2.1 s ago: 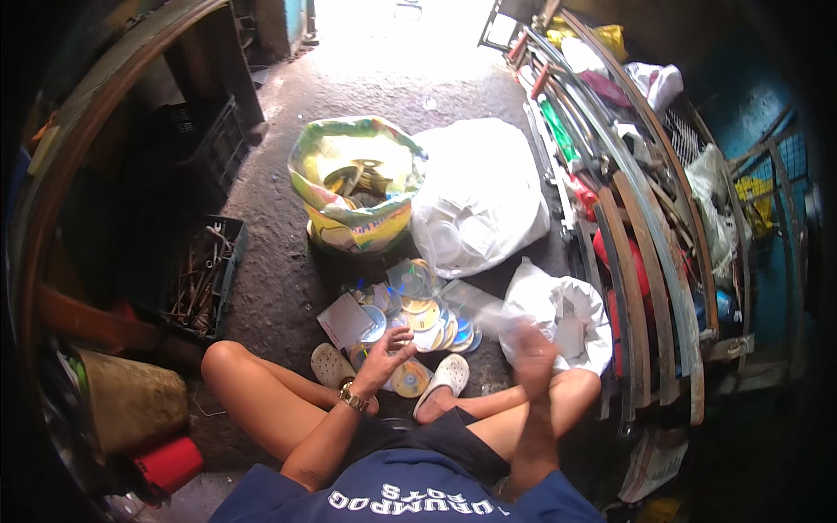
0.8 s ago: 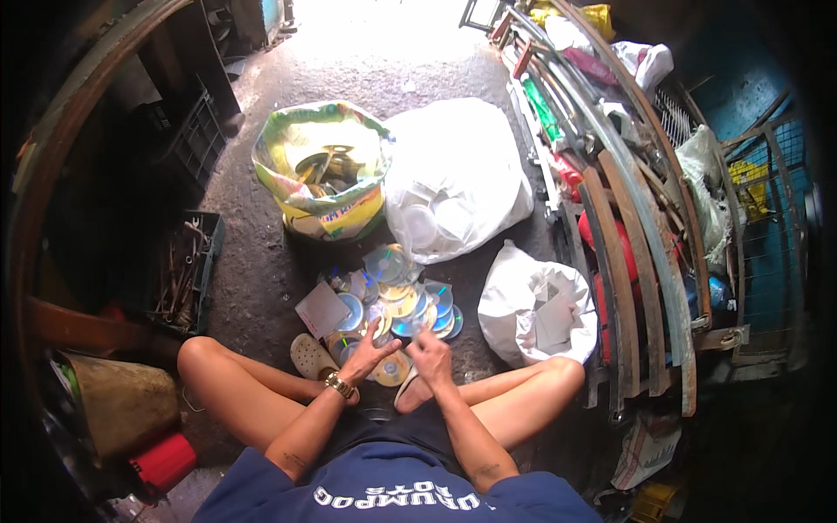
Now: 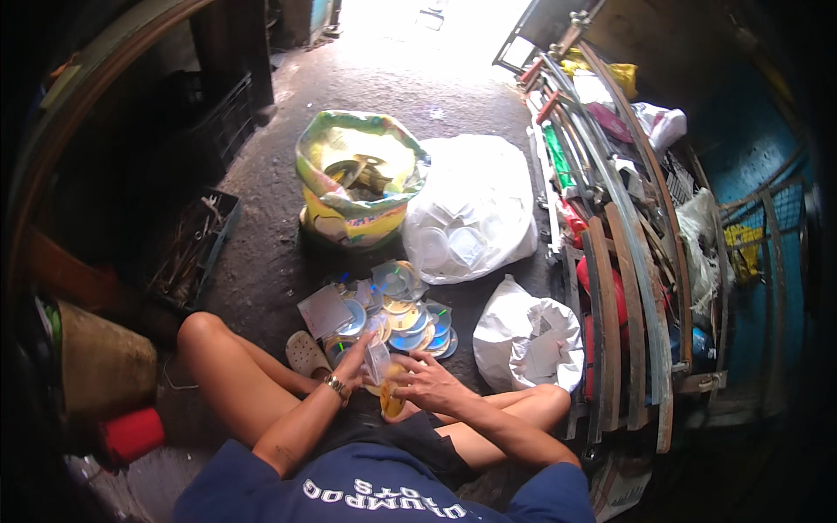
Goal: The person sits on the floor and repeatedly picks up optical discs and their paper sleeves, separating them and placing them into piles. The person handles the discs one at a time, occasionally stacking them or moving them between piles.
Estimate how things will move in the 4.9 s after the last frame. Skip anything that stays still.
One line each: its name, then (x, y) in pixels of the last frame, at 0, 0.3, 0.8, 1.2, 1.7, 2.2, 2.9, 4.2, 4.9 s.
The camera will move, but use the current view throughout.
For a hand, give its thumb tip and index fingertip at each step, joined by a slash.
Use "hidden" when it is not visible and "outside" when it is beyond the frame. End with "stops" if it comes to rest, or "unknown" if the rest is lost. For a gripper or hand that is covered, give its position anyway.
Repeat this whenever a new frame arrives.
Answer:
large white plastic bag: (471, 207) (471, 207) (471, 207) (471, 207) (472, 209) (503, 192) (504, 196) (501, 205) (501, 205)
square plastic CD case: (377, 356) (378, 351) (425, 349) hidden hidden hidden hidden hidden hidden
gold disc: (392, 395) (366, 248) hidden hidden hidden hidden hidden hidden hidden
left hand: (370, 331)/(378, 341) (375, 326)/(378, 328) (365, 329)/(365, 332) (370, 323)/(372, 328) (424, 154)/(414, 160) (431, 99)/(427, 99) (423, 102)/(404, 92) (321, 289)/(324, 284) (367, 309)/(347, 279)
right hand: (407, 395)/(395, 394) (417, 297)/(402, 288) (430, 361)/(436, 344) (439, 328)/(444, 313) (525, 241)/(520, 249) (583, 222)/(584, 216) (593, 236)/(595, 228) (435, 314)/(441, 312) (409, 341)/(418, 330)

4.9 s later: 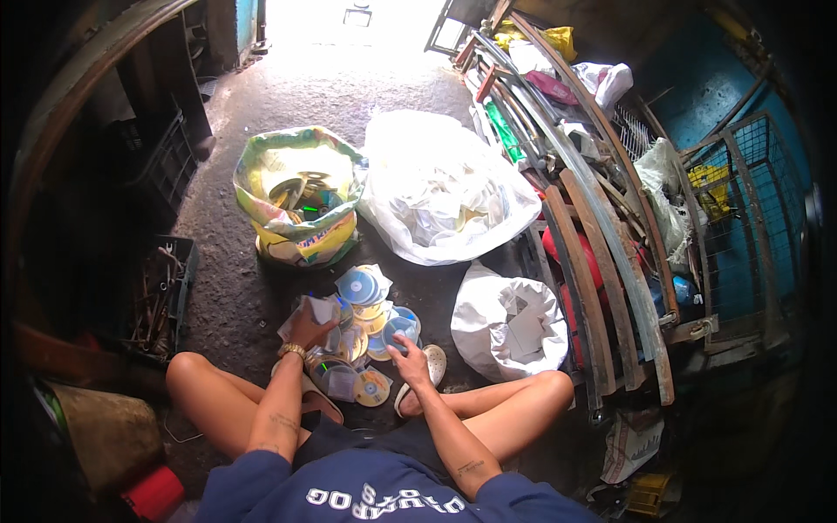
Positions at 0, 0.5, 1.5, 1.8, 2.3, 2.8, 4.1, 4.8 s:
square plastic CD case: (320, 311) (394, 341) (375, 344) (376, 348) (350, 337) (397, 356) hidden hidden
dark blue disc: hidden hidden (387, 347) (380, 361) (379, 239) hidden hidden hidden
clear plastic CD case: (340, 382) hidden hidden hidden hidden hidden (337, 381) (356, 353)
left hand: (338, 325)/(314, 299) (388, 337)/(363, 305) (333, 337)/(356, 327) (360, 352)/(339, 319) (320, 328)/(315, 311) (404, 389)/(369, 330) (308, 355)/(302, 354) (374, 362)/(343, 328)
right hand: (387, 348)/(394, 335) (388, 353)/(392, 335) (404, 346)/(429, 311) (380, 365)/(397, 342) (405, 251)/(398, 225) (402, 362)/(408, 345) (350, 379)/(356, 363) (373, 375)/(366, 360)

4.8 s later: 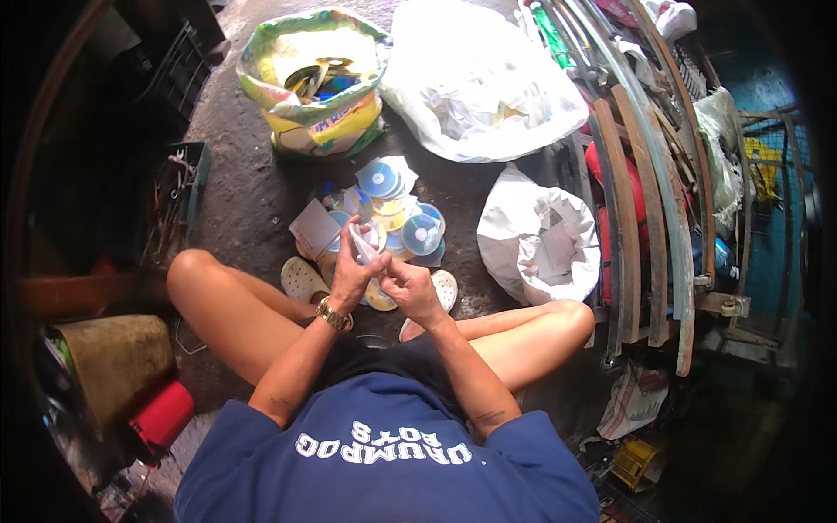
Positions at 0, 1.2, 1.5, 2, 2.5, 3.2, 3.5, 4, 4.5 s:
clear plastic CD case: (365, 246) (360, 261) (371, 258) (369, 259) (463, 149) hidden hidden hidden hidden
yellow disc: hidden hidden (387, 249) (322, 66) hidden hidden hidden hidden hidden
square CD case with white insert: (314, 228) (314, 228) (314, 228) (314, 228) (314, 228) (315, 202) (350, 232) (393, 250) (391, 262)
left hand: (386, 258)/(357, 218) (356, 234)/(360, 223) (360, 229)/(372, 229) (358, 231)/(366, 231) (355, 231)/(339, 228) (309, 198)/(306, 191) (360, 236)/(335, 201) (339, 235)/(368, 213) (349, 249)/(364, 223)
right hand: (384, 272)/(379, 255) (373, 265)/(366, 243) (408, 257)/(389, 240) (389, 203)/(383, 177) (486, 187)/(484, 166) (413, 248)/(422, 230) (362, 261)/(365, 224) (433, 257)/(447, 226) (358, 291)/(365, 246)

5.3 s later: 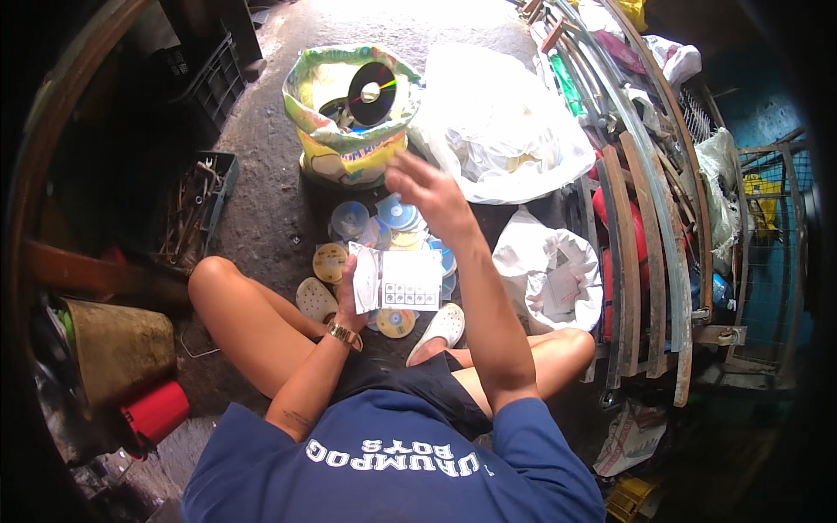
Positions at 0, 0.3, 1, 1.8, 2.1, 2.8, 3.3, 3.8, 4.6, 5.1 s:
clear clamshell disc case: hidden hidden hidden (387, 296) (402, 284) (397, 312) (394, 303) (484, 200) hidden hidden
gold disc: hidden hidden hidden (387, 296) (402, 284) (405, 321) (369, 95) hidden hidden hidden
clear clamshell disc case: hidden hidden hidden hidden hidden hidden hidden hidden (426, 296) (406, 286)
yellow disc: hidden hidden hidden hidden hidden hidden hidden hidden (428, 295) (406, 286)
left hand: (346, 255)/(371, 246) (397, 291)/(387, 251) (351, 239)/(354, 235) (345, 263)/(344, 264) (406, 284)/(383, 253) (384, 277)/(392, 279) (379, 270)/(381, 271) (374, 266)/(379, 277) (374, 276)/(372, 279) (408, 282)/(407, 261)
right hand: (404, 180)/(407, 161) (436, 275)/(418, 276) (446, 325)/(426, 309) (387, 298)/(398, 300) (410, 290)/(416, 277) (414, 327)/(408, 319) (402, 260)/(418, 223) (485, 265)/(489, 240) (427, 294)/(433, 300) (401, 316)/(408, 290)

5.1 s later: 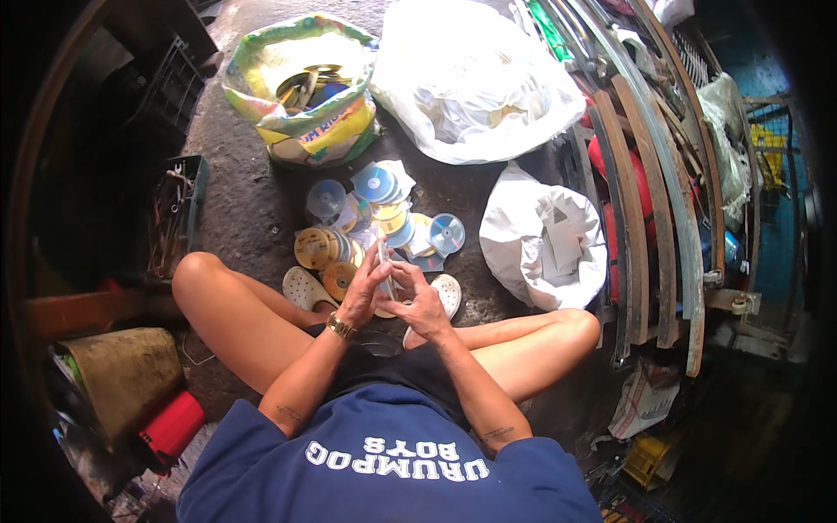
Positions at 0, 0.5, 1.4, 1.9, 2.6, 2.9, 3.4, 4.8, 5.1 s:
clear clamshell disc case: (386, 268) (394, 284) (417, 274) hidden hidden hidden hidden hidden hidden
yellow disc: (386, 268) (396, 284) (294, 85) hidden hidden hidden hidden hidden hidden
clear clamshell disc case: hidden hidden hidden (316, 249) (376, 228) (381, 281) (370, 303) (372, 278) (456, 157)
shiny disc: hidden hidden hidden hidden (374, 227) (380, 279) (375, 303) (294, 91) hidden
left hand: (386, 265)/(386, 239) (390, 275)/(393, 251) (413, 301)/(389, 247) (337, 251)/(311, 229) (361, 239)/(373, 224) (367, 283)/(373, 230) (352, 298)/(371, 249) (359, 259)/(354, 260) (362, 260)/(357, 261)
right hand: (385, 301)/(390, 271) (411, 287)/(408, 254) (414, 260)/(410, 242) (467, 272)/(465, 264) (366, 270)/(364, 208) (377, 334)/(371, 261) (385, 335)/(370, 288) (362, 290)/(386, 242) (477, 194)/(474, 180)

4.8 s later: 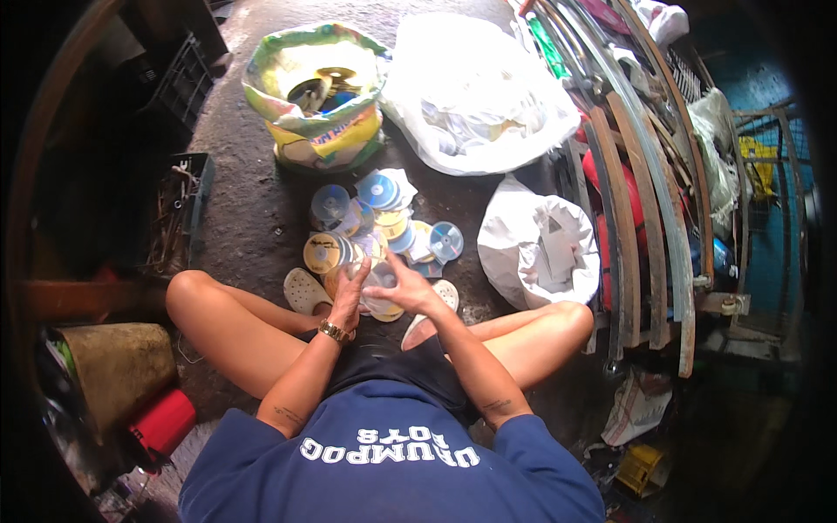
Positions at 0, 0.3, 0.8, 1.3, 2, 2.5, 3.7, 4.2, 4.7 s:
clear clamshell disc case: (375, 280) (461, 165) hidden hidden hidden hidden hidden hidden hidden
clear clamshell disc case: (322, 252) (322, 252) (324, 252) (382, 265) (376, 284) (383, 278) hidden hidden hidden
yellow disc: (322, 252) (322, 252) (324, 252) (382, 265) (417, 338) hidden hidden hidden hidden
clear disc case with white label: hidden hidden hidden hidden hidden hidden (375, 258) (368, 274) (359, 245)
left hand: (363, 261)/(356, 263) (365, 262)/(358, 265) (342, 257)/(317, 233) (372, 246)/(386, 233) (373, 259)/(371, 264) (366, 248)/(367, 252) (352, 231)/(382, 230) (341, 246)/(378, 241) (363, 263)/(358, 212)
right hand: (366, 290)/(389, 246) (479, 200)/(476, 188) (426, 320)/(425, 310) (386, 293)/(381, 252) (418, 350)/(419, 334) (378, 272)/(398, 239) (387, 289)/(383, 254) (390, 302)/(378, 284) (394, 284)/(381, 260)

